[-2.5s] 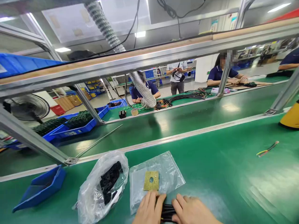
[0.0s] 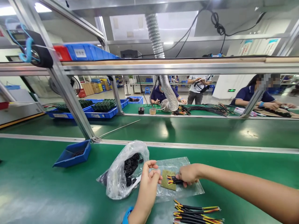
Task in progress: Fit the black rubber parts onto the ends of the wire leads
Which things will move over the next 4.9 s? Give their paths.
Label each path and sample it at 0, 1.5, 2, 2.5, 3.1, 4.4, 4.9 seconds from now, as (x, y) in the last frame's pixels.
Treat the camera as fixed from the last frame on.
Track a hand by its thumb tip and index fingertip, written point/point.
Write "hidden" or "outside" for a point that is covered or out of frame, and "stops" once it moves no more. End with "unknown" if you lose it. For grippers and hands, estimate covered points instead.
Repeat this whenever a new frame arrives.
bunch of black wire leads: (178, 180) hidden (199, 173) (200, 189) (206, 197) (207, 193) (206, 189)
black wire lead: hidden hidden (185, 172) (191, 189) (195, 189) (192, 196) (192, 195)
black rubber part: hidden hidden (171, 164) (180, 179) (182, 181) (193, 195) (193, 194)

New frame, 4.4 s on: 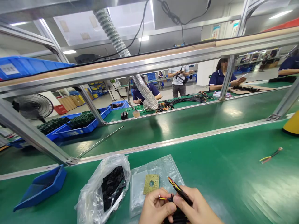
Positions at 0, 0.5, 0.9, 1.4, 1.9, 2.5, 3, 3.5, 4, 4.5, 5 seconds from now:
bunch of black wire leads: (182, 193) (180, 189) (180, 179) (181, 181) (181, 181) (182, 180) (185, 188) (184, 196) (193, 205) (191, 213) (183, 208)
black wire lead: (172, 199) (172, 197) (174, 185) (174, 188) (185, 179) (197, 169) stops
black wire lead: hidden hidden hidden hidden hidden hidden (172, 186) (171, 190) (173, 198) (174, 197) (169, 198)
black rubber part: (171, 198) (172, 197) (173, 184) (173, 187) (181, 173) (188, 159) stops
black rubber part: hidden hidden hidden hidden hidden (130, 178) (162, 184) (161, 186) (168, 196) (168, 193) (170, 196)
left hand: (175, 204)/(171, 199) (176, 200)/(173, 200) (173, 193)/(173, 187) (175, 195)/(175, 189) (116, 180)/(124, 177) (131, 176)/(130, 176) (161, 186)/(162, 184) (161, 186)/(162, 183) (166, 194)/(166, 188) (168, 197)/(166, 190) (172, 200)/(170, 196)
right hand: (171, 197)/(171, 209) (172, 193)/(171, 209) (174, 181)/(175, 194) (173, 187)/(175, 199) unknown

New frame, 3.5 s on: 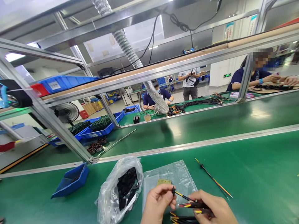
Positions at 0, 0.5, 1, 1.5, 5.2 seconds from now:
bunch of black wire leads: (199, 206) (209, 217) outside (198, 219) outside
black wire lead: (185, 197) (186, 206) (187, 205) (182, 206) (218, 169)
black rubber part: (173, 191) (179, 202) (180, 200) (182, 204) (207, 160)
left hand: (174, 192)/(174, 189) (178, 201)/(179, 195) (181, 204)/(179, 197) (185, 208)/(183, 203) unknown
right hand: (195, 207)/(189, 204) (200, 216)/(189, 206) (193, 210)/(188, 204) (189, 212)/(191, 218) (187, 211)/(197, 223)

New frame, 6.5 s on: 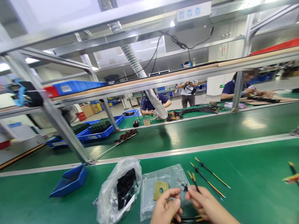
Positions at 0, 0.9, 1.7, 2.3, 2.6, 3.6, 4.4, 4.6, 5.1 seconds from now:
bunch of black wire leads: (196, 185) (194, 180) (195, 201) (192, 203) (191, 207) (188, 193) (195, 176) (192, 182) (188, 199)
black wire lead: (188, 190) (212, 175) (212, 175) (212, 175) (212, 175) (212, 175) hidden hidden hidden
black wire lead: hidden hidden (187, 201) (184, 204) (184, 210) (183, 199) (198, 180) (202, 176) (202, 176)
black rubber part: hidden hidden (175, 191) (179, 198) (184, 207) (182, 197) hidden hidden hidden
right hand: (190, 183)/(190, 196) (190, 180)/(193, 188) (186, 199)/(196, 210) (185, 202)/(190, 211) (183, 204)/(191, 222) (183, 196)/(180, 204) (195, 176)/(194, 174) (189, 183)/(188, 187) (189, 199)/(183, 198)

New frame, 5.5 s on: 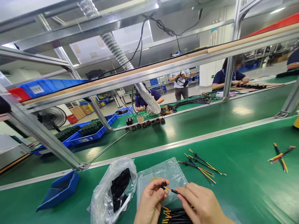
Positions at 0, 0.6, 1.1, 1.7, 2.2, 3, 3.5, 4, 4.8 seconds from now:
bunch of black wire leads: (180, 195) (179, 196) (180, 197) (180, 207) (181, 197) (181, 200) (179, 202) (193, 168) (199, 169)
black rubber part: (164, 185) (169, 190) (170, 194) (173, 203) (173, 194) (176, 196) (175, 197) hidden hidden
handful of black wire leads: hidden hidden hidden hidden hidden hidden hidden (186, 213) (179, 216)
left hand: (165, 189)/(164, 180) (168, 191)/(165, 179) (172, 203)/(168, 180) (178, 208)/(174, 202) (173, 195)/(175, 189) (178, 200)/(180, 196) (177, 200)/(179, 196) (123, 184)/(127, 180) (126, 182)/(126, 176)
right hand: (182, 194)/(175, 192) (182, 196)/(175, 192) (183, 197)/(179, 202) (182, 207)/(178, 211) (176, 194)/(178, 208) (177, 194)/(181, 213) (176, 195)/(180, 214) (189, 173)/(186, 172) (190, 222)/(186, 219)

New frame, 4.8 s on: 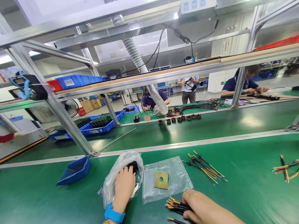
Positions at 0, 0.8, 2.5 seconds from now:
handful of black wire leads: (180, 207) (185, 199) (191, 177)
left hand: (132, 172)/(132, 167) (145, 179)/(150, 175) (147, 178)/(152, 175)
right hand: (189, 213)/(186, 211) (192, 200)/(187, 197) (192, 187)/(191, 190)

